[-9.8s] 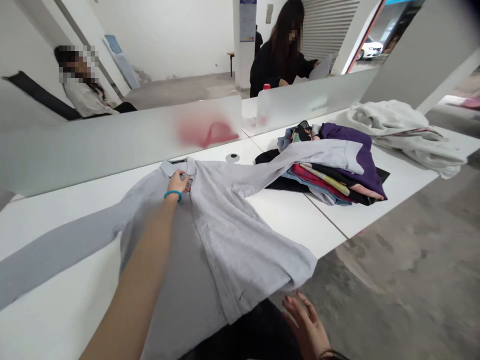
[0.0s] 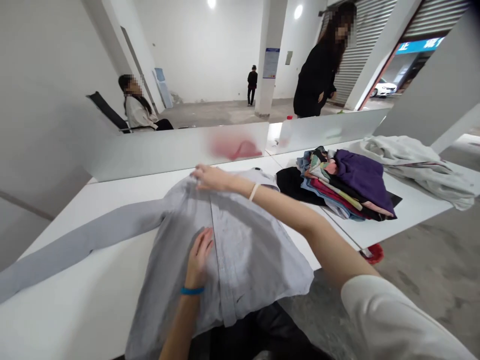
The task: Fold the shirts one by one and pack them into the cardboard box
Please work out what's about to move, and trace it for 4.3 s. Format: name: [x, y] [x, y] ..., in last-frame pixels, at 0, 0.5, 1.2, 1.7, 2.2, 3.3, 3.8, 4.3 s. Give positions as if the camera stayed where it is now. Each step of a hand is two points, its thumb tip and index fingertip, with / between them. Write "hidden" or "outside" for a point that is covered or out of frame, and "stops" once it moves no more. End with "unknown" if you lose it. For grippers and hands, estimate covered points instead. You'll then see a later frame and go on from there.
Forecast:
left hand: [207, 237]/[211, 228] [199, 193]/[195, 193] [201, 166]/[197, 171] [180, 167]/[175, 170] unknown

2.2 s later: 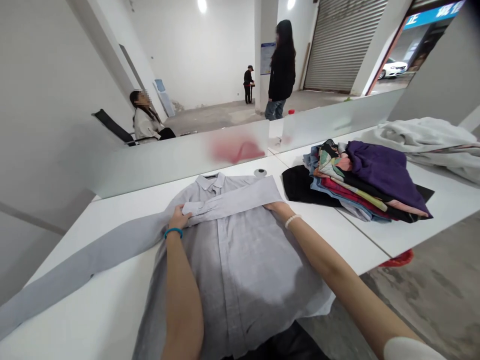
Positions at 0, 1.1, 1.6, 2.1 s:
right hand: [260, 201]/[260, 193] [217, 190]/[211, 190] [215, 185]/[214, 188] [216, 183]/[215, 183]

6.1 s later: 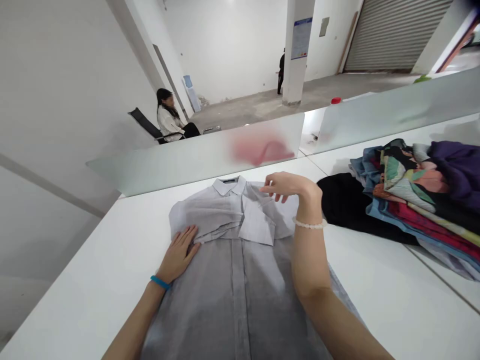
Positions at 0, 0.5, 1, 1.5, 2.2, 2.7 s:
light gray button-up shirt: [238, 250] [241, 263] [245, 266] [241, 261] [240, 257] [241, 261]
left hand: [199, 246]/[199, 228] [189, 243]/[197, 231] [185, 240]/[192, 230] [178, 256]/[189, 243] [195, 237]/[191, 224] [195, 264]/[202, 256]
right hand: [260, 192]/[268, 195] [232, 243]/[239, 237] [278, 192]/[275, 180] [296, 201]/[291, 189] [266, 220]/[267, 205] [281, 207]/[289, 200]

